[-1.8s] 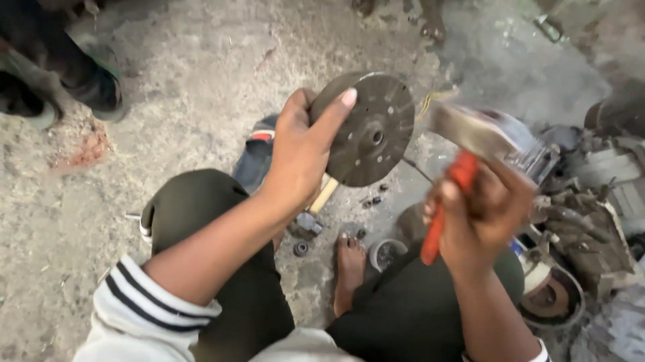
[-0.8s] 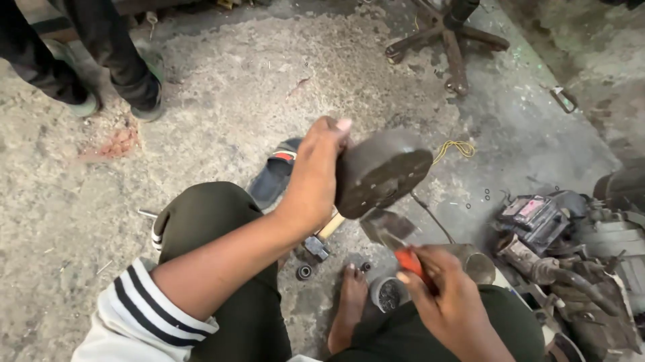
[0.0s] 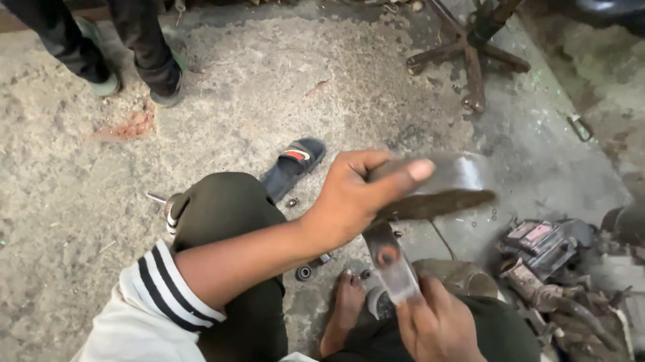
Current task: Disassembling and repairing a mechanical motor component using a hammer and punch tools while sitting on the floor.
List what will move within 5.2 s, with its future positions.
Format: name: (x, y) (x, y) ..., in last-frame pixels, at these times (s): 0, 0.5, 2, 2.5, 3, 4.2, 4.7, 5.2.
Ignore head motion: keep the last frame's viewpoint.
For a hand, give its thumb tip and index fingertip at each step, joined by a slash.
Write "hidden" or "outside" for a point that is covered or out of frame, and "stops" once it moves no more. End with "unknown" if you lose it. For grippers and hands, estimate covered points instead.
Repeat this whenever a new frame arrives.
round metal motor housing: (433, 187) (432, 201) (291, 227) (304, 251) (292, 278) (314, 252) (342, 236) (342, 236)
red-handled hammer: (393, 266) (383, 286) (331, 358) outside outside (331, 347) (345, 330) (351, 335)
thin metal punch: hidden hidden (243, 244) (243, 244) (243, 244) (243, 244) (256, 228) (315, 236)
left hand: (405, 156)/(396, 180) (375, 146)/(396, 180) (309, 234)/(295, 230) (311, 236)/(307, 227) (300, 259)/(297, 242) (308, 239)/(300, 230) (258, 227)/(253, 221) (323, 239)/(320, 232)
right hand: (401, 309)/(401, 285) (401, 316)/(399, 297) outside outside outside outside/(340, 356) (360, 352)/(350, 336) (361, 357)/(356, 334)

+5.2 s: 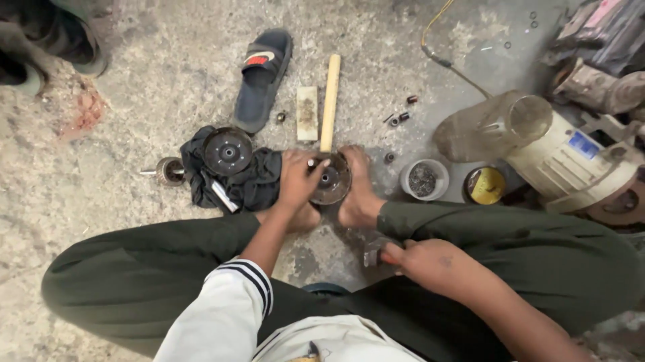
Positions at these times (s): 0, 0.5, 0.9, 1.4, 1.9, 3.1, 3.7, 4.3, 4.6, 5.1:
red-handled hammer: (384, 255) (402, 226) (348, 185) (344, 176) (425, 202) (421, 188) (412, 187) (408, 185) (393, 201) (342, 226)
thin metal punch: (313, 165) (313, 170) (311, 165) (309, 160) (307, 155) (314, 145) (314, 149) (311, 152) (322, 165) (333, 175)
left hand: (325, 163)/(319, 156) (323, 167)/(316, 159) (328, 171)/(324, 158) (336, 171)/(341, 154) (317, 152)/(316, 152) (313, 139)/(315, 138) (313, 144)/(314, 145) (316, 150)/(316, 151) (332, 165)/(329, 152) (332, 173)/(335, 159)
right hand: (400, 273)/(389, 252) (403, 244)/(408, 211) (350, 199)/(356, 179) (356, 201)/(360, 181) (422, 206)/(433, 196) (418, 197)/(433, 186) (412, 198)/(425, 184) (408, 198)/(421, 185) (385, 209)/(400, 194) (339, 233)/(346, 220)

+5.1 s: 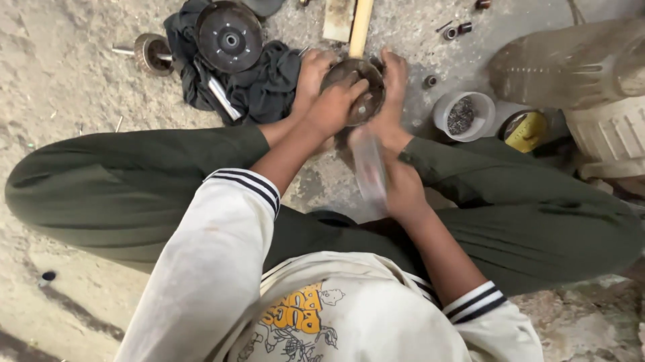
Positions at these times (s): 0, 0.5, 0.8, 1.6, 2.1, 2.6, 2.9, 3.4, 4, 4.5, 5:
red-handled hammer: (371, 176) (373, 153) (368, 147) (466, 153) (378, 143) (397, 152) (398, 157) (435, 164) (385, 134) (378, 179) (626, 283)
thin metal punch: (361, 107) (353, 103) (342, 99) (347, 96) (359, 98) (364, 114) (359, 97) (322, 76) (354, 96) (317, 84) (343, 103)
left hand: (359, 104)/(365, 86) (349, 103)/(358, 87) (344, 104)/(350, 84) (357, 97)/(356, 83) (356, 101)/(363, 85) (357, 106)/(364, 90) (353, 101)/(360, 83) (342, 76)/(337, 73) (347, 97)/(351, 81) (336, 82)/(328, 69) (348, 103)/(350, 85)
right hand: (366, 183)/(376, 169) (370, 169)/(382, 159) (361, 162)/(377, 151) (450, 155)/(450, 163) (370, 154)/(382, 153) (387, 161)/(392, 160) (388, 171)/(391, 157) (423, 169)/(427, 177) (381, 152)/(388, 150) (366, 194)/(374, 197) (481, 234)/(481, 221)

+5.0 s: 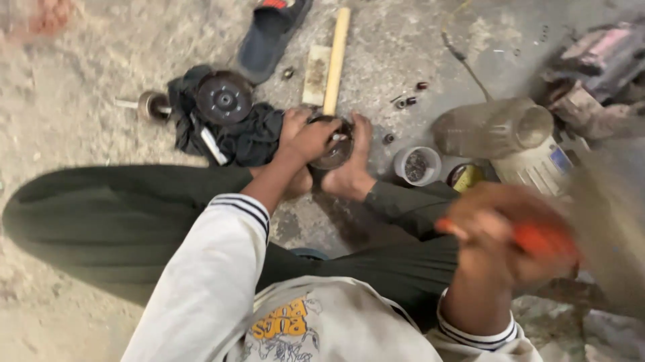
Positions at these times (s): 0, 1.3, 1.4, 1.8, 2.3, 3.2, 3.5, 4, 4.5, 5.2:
round metal motor housing: (331, 143) (331, 143) (331, 143) (336, 119) (342, 120) (349, 168) (341, 152) (343, 162) stops
red-handled hammer: (559, 241) (397, 130) (397, 129) (394, 128) (398, 129) (413, 126) (412, 122) stops
thin metal punch: (336, 137) (296, 84) (334, 102) stops
left hand: (338, 138)/(340, 123) (300, 103)/(289, 96) (317, 115)/(311, 102) (324, 156)/(327, 142) (323, 104)/(326, 89) (343, 165)/(342, 166) (348, 129)/(347, 129) (347, 146)/(350, 138) (346, 150)/(353, 136) (349, 140)/(350, 132)
right hand: (464, 218)/(463, 210) (389, 168)/(404, 151) (387, 168)/(402, 152) (378, 172)/(398, 149) (378, 177)/(401, 155) (404, 134)/(422, 130) (402, 134)/(415, 131) stops

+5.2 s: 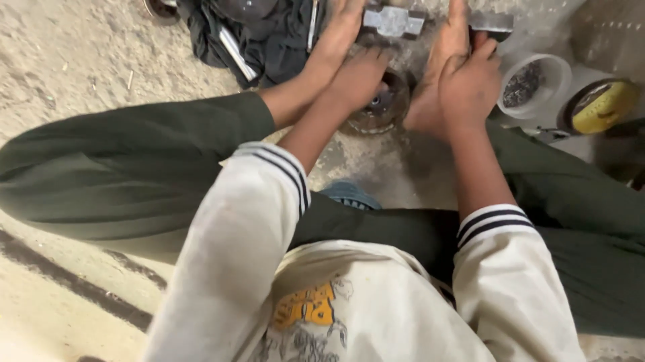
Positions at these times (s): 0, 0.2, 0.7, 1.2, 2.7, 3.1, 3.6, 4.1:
red-handled hammer: (482, 36) (485, 37) (485, 34) (493, 42) (494, 89) (421, 132) (424, 128) (409, 111)
thin metal punch: (312, 24) hidden hidden hidden (400, 105) hidden hidden hidden
left hand: (381, 72)/(384, 60) (335, 28)/(327, 13) (321, 14)/outside outside (386, 101)/(398, 81) (389, 108)/(402, 89) (382, 93)/(393, 74) (377, 85)/(395, 67)
right hand: (459, 56)/(485, 49) (461, 56)/(489, 46) (464, 55)/(490, 47) (470, 60)/(498, 50) (498, 79)/(501, 70) (422, 153)/(438, 130) (415, 152)/(423, 132) (411, 126)/(425, 111)

